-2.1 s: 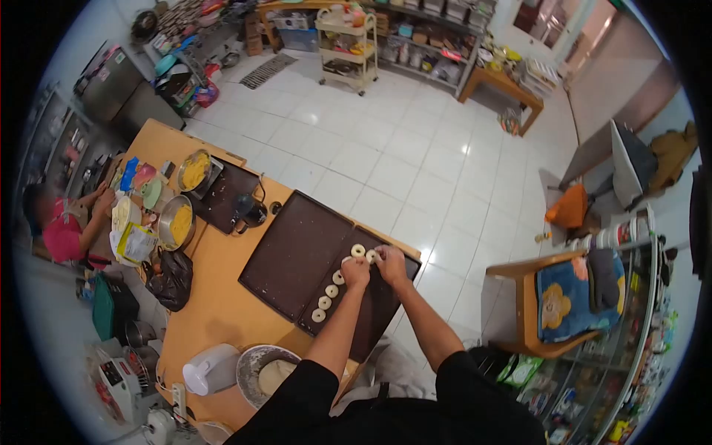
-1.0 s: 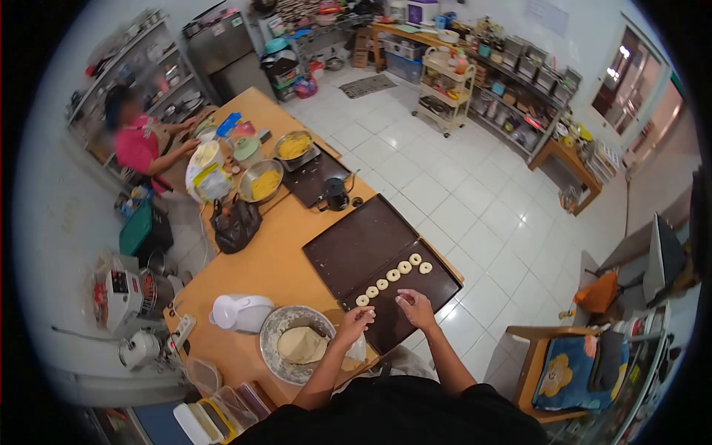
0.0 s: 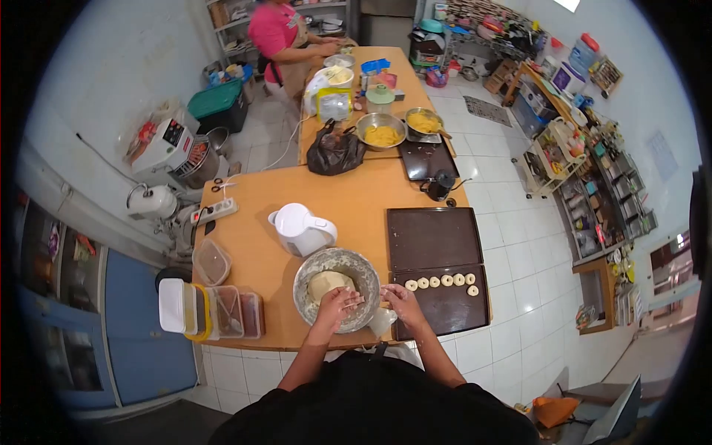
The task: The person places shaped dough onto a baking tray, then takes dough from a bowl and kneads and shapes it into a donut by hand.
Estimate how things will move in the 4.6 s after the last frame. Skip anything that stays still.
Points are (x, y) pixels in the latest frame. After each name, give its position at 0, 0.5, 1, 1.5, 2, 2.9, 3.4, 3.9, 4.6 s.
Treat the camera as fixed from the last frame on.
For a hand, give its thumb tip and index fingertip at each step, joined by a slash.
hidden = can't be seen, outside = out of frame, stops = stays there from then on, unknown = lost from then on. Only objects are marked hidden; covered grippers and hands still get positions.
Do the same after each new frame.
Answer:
left hand: (347, 287)/(350, 289) (324, 288)/(327, 286) (334, 302)/(328, 282) (330, 299)/(329, 278) (336, 301)/(334, 276) (348, 295)/(351, 277) (346, 294)/(351, 282) (349, 298)/(350, 281) (349, 299)/(354, 280)
right hand: (383, 289)/(381, 286) (346, 285)/(345, 281) (340, 302)/(336, 285) (342, 297)/(338, 285) (345, 293)/(346, 285) (354, 296)/(356, 293) (354, 301)/(351, 291) (352, 309)/(356, 302) (359, 297)/(359, 287)

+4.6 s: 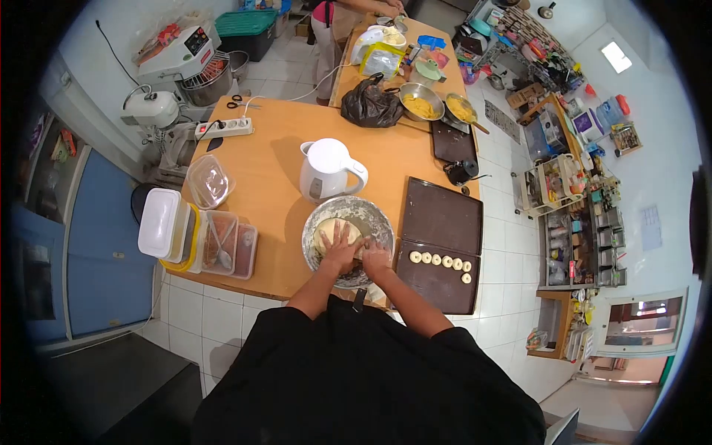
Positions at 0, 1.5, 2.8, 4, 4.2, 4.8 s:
large lump of dough: (337, 238) (341, 233) (343, 235) (359, 242) stops
small dough ball: hidden (359, 254) (367, 252) (342, 237) (349, 237) (357, 239)
left hand: (355, 255)/(365, 236) (355, 256)/(359, 245) (354, 259)/(361, 244) (340, 212)/(350, 218) (352, 219)/(355, 207) (329, 200)/(355, 185)
right hand: (366, 255)/(366, 245) (363, 259)/(367, 256) (367, 252)/(370, 253) (361, 260)/(373, 225) (365, 251)/(382, 216) (354, 213)/(365, 191)

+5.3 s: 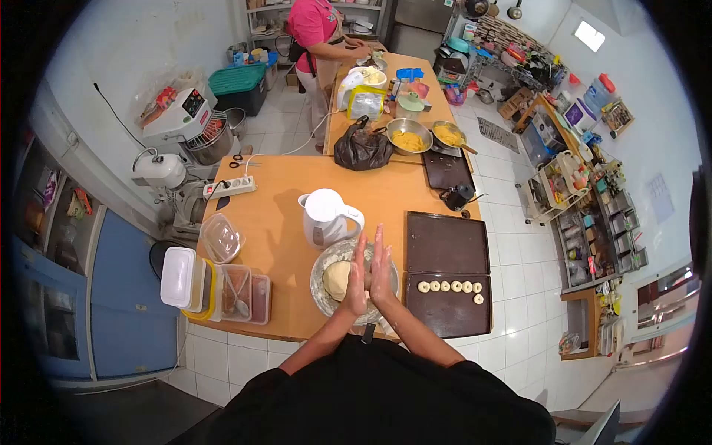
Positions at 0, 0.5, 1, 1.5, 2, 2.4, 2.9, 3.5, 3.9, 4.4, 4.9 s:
small dough ball: (368, 277) (361, 277) (370, 282) (361, 283) (360, 280) (362, 279) (364, 280) (357, 275) (360, 273) (346, 273) (346, 272)
right hand: (384, 246)/(373, 230) (378, 256)/(366, 239) (381, 252)/(373, 236) (363, 263)/(362, 245) (376, 254)/(371, 234) unknown

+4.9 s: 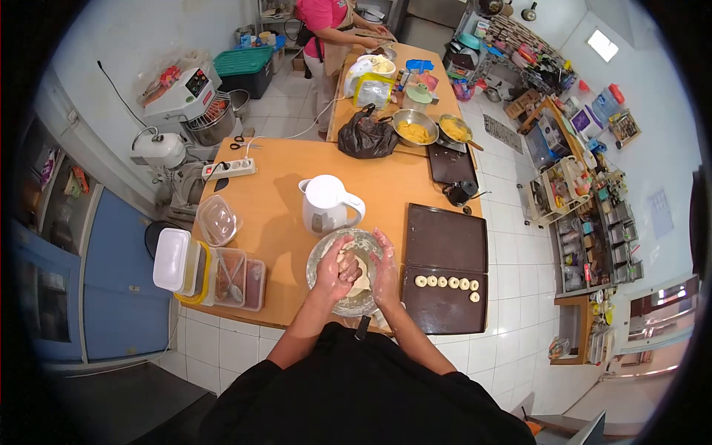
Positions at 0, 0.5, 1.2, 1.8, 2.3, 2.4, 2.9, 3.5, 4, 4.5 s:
small dough ball: (345, 261) (363, 273) (366, 273) (362, 273) (357, 271) (360, 271) (368, 273) (363, 274) stops
left hand: (340, 241)/(351, 234) (357, 239)/(371, 224) (335, 260)/(358, 216) (347, 269)/(356, 219) (320, 234)/(347, 207) (326, 239)/(349, 207) (342, 255)/(363, 215) (331, 266)/(342, 214) (347, 260)/(363, 215) (342, 256)/(360, 214)
right hand: (390, 245)/(379, 228) (366, 253)/(373, 217) (386, 241)/(376, 216) (378, 239)/(376, 216) (361, 249)/(367, 223) (363, 242)/(368, 216) (373, 246)/(374, 212) unknown

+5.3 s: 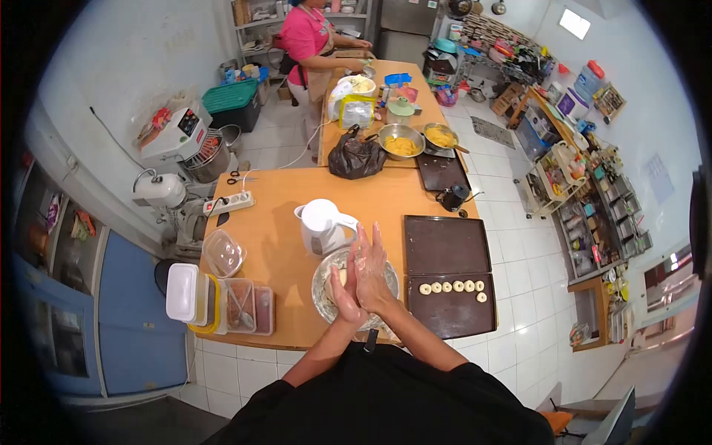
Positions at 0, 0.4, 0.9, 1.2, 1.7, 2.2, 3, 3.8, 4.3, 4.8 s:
small dough ball: (352, 278) (347, 280) (343, 282) (340, 284) (338, 286) (346, 292) stops
left hand: (329, 264)/(355, 240) (316, 260)/(346, 237) (312, 267)/(334, 240) (320, 254)/(331, 270) (306, 257)/(333, 257) (310, 256)/(350, 241) stops
right hand: (350, 257)/(364, 224) (325, 272)/(330, 237) (321, 293)/(319, 258) (369, 272)/(358, 240) (356, 281)/(357, 263) (348, 298)/(347, 276) (346, 314)/(346, 287) (349, 316)/(344, 294) (350, 308)/(348, 287) (352, 301)/(349, 277)

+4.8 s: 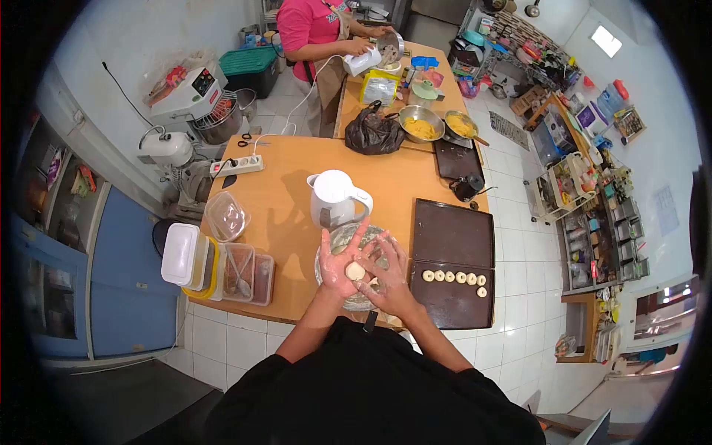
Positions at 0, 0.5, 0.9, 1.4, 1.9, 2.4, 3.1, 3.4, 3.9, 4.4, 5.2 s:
small dough ball: (355, 271) (355, 272) (355, 274) (354, 269) (356, 273) (353, 268) (355, 268) (354, 270) (354, 269) (367, 255) (351, 272)
left hand: (321, 227)/(368, 217) (322, 229)/(368, 219) (323, 231)/(368, 222) (317, 230)/(363, 218) (322, 231)/(367, 221) (314, 232)/(356, 218) (305, 236)/(348, 212) (314, 233)/(357, 219) (312, 234)/(352, 220) (317, 232)/(354, 223) (315, 232)/(359, 219)
right hand: (359, 280)/(360, 254) (359, 280)/(359, 257) (354, 280)/(352, 260) (354, 281)/(358, 256) (354, 283)/(356, 257) (354, 282)/(359, 255) (354, 272)/(364, 247) (357, 281)/(358, 253) (357, 277)/(359, 252) (375, 248)/(367, 243) (355, 273)/(355, 258)

